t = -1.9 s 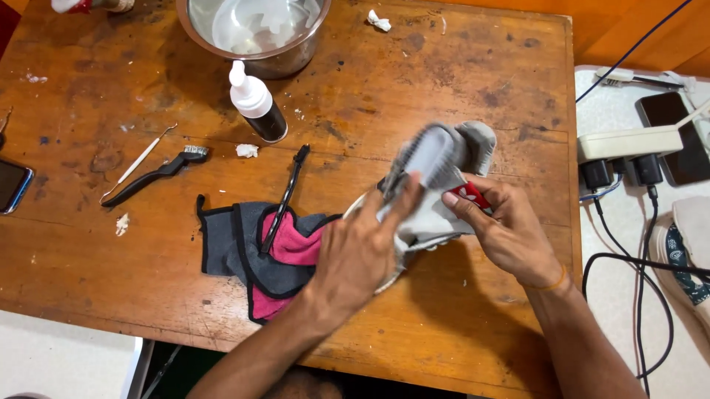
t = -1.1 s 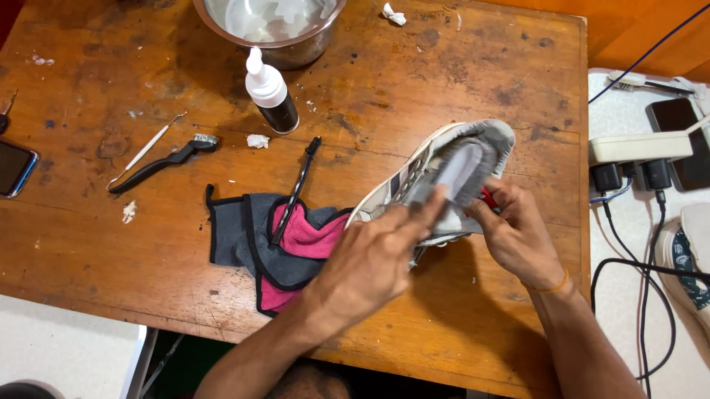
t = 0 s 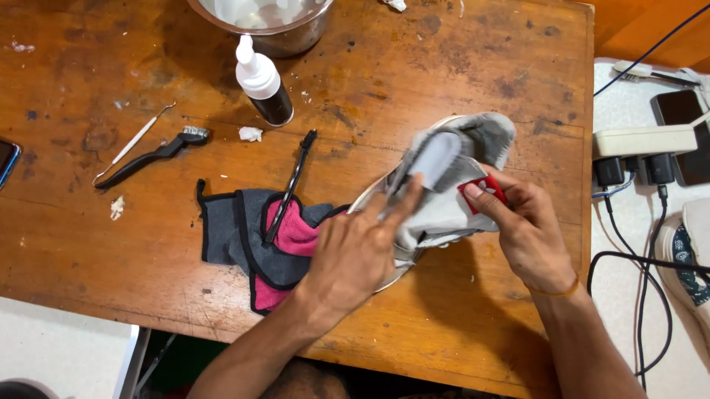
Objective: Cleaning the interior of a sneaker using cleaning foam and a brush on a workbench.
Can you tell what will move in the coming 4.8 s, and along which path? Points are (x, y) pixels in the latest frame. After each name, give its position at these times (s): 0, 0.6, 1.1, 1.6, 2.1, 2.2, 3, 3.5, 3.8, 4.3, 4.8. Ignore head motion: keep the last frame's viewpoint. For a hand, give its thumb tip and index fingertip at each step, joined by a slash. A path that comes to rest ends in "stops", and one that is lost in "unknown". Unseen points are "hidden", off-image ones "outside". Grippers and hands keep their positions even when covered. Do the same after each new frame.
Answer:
grey sneaker with red tongue label: (435, 202) (434, 202) (434, 192) (438, 208) (434, 199) (428, 218) (420, 198) (421, 211) (424, 201) (482, 225) (474, 166)
long-handled white brush with grey bristles: (408, 188) (404, 185) (419, 205) (410, 175) (464, 173) (513, 146) (399, 108) (439, 174) (422, 135) (480, 158) (456, 168)
left hand: (381, 220)/(419, 172) (382, 223)/(411, 169) (396, 235)/(430, 190) (384, 210)/(403, 167) (465, 220)/(442, 124) (474, 202)/(501, 101) (392, 141)/(399, 97) (416, 203)/(434, 161) (457, 201)/(437, 151) (486, 198)/(467, 198) (491, 185)/(474, 201)
right hand: (467, 190)/(451, 177) (471, 190)/(459, 153) (475, 193)/(459, 189) (468, 190)/(469, 131) (459, 192)/(465, 189) (474, 195)/(463, 185) (446, 207)/(438, 182) (448, 195)/(469, 145) (443, 202)/(445, 184) (494, 192)/(487, 176) (488, 236)/(462, 214)

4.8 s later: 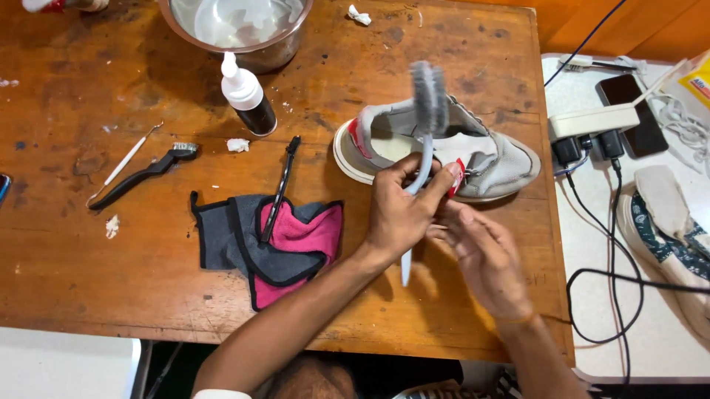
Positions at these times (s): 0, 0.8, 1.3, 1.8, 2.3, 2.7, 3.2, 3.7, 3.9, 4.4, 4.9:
grey sneaker with red tongue label: (442, 152) (456, 164) (455, 151) (462, 156) (461, 152) (444, 176) (447, 167) (435, 167) (432, 164) (432, 170) (431, 178)
long-handled white brush with grey bristles: (426, 155) (466, 223) (404, 212) (393, 211) (406, 206) (394, 218) (377, 236) (376, 236) (401, 216) (381, 223) (352, 220)
left hand: (458, 167)/(446, 183) (446, 241)/(445, 231) (390, 247)/(418, 190) (379, 244)/(412, 195) (390, 237)/(427, 195) (374, 238)/(409, 204) (354, 263)/(392, 218) (355, 265)/(391, 221) (386, 239)/(418, 196) (360, 252)/(396, 205) (358, 253)/(348, 205)
right hand: (462, 213)/(438, 198) (451, 185)/(428, 182) (437, 210)/(434, 189) (439, 204)/(438, 188) (429, 197)/(424, 193) (408, 232)/(389, 219) (430, 217)/(413, 190) (428, 216)/(409, 191) (417, 225)/(402, 193) (411, 223)/(397, 222) (418, 222)/(403, 210)

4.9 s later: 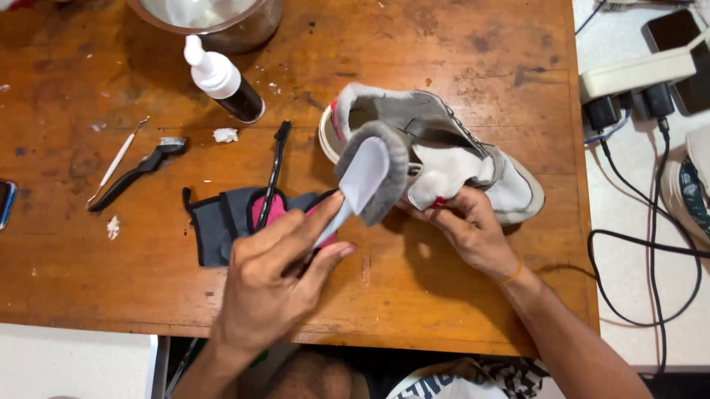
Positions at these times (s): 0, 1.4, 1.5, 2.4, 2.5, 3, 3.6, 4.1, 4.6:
grey sneaker with red tongue label: (435, 157) (429, 168) (426, 166) (424, 164) (427, 169) (422, 159) (429, 164) (458, 187) (528, 220)
long-handled white brush with grey bristles: (338, 216) (334, 209) (340, 216) (337, 216) (333, 205) (343, 221) (351, 225) (348, 221) (411, 241)
left hand: (347, 252)/(332, 201) (349, 215)/(372, 184) (344, 225)/(384, 192) (354, 227)/(383, 190) (338, 209)/(380, 179) (357, 228)/(392, 189) (356, 232)/(391, 201) (364, 244)/(394, 195) (424, 256)/(471, 230)
right hand: (422, 207)/(404, 195) (434, 217)/(418, 236) (452, 220)/(471, 223) (449, 227)/(446, 224) (430, 213)/(414, 230) (447, 219)/(442, 225) (435, 228)/(419, 209) (453, 239)/(435, 255) (500, 272)/(479, 284)

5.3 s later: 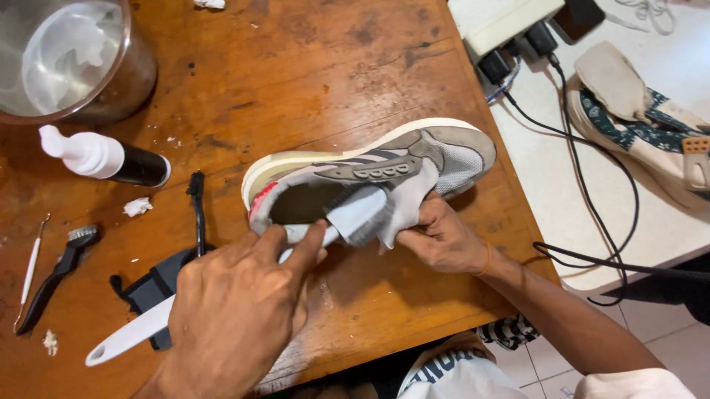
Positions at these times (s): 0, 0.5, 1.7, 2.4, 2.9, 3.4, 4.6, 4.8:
grey sneaker with red tongue label: (372, 183) (369, 181) (355, 179) (355, 179) (355, 168) (371, 176) (351, 178) (341, 177)
long-handled white brush with grey bristles: (272, 266) (283, 269) (196, 245) (200, 240) (194, 211) (206, 224) (358, 238) (352, 185)
left hand: (304, 269)/(320, 225) (314, 277)/(331, 227) (193, 280)/(190, 227) (201, 257)/(199, 215) (196, 218)/(187, 193) (215, 216)/(200, 200) (354, 244)/(364, 189) (370, 202)/(342, 153)
right hand: (397, 231)/(382, 252) (395, 233)/(387, 250) (447, 171)/(441, 155) (359, 157)/(356, 148) (378, 117)/(372, 71) (378, 168)/(377, 114) (380, 161)/(362, 143) (377, 167)/(354, 133)

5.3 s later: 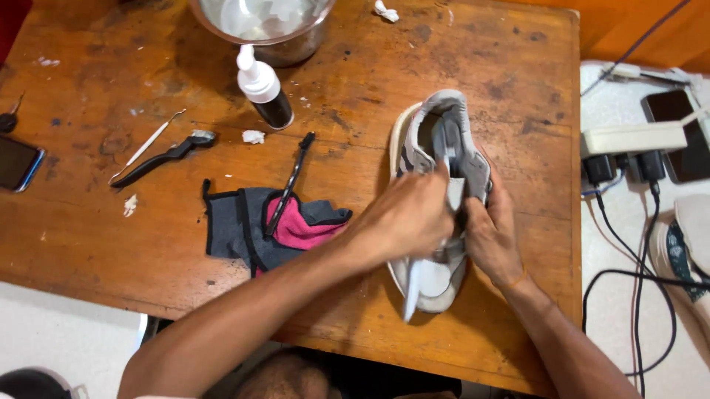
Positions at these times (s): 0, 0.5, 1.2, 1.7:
grey sneaker with red tongue label: (435, 194) (444, 197) (448, 242) (515, 113)
long-handled white brush with grey bristles: (433, 211) (433, 240) (379, 149) (342, 108)
left hand: (436, 234)/(435, 195) (436, 241)/(448, 244) (395, 171)/(395, 124) (368, 121)/(352, 72)
right hand: (464, 208)/(466, 145) (479, 198)/(485, 149) (510, 176)/(492, 134) (576, 169)/(508, 84)

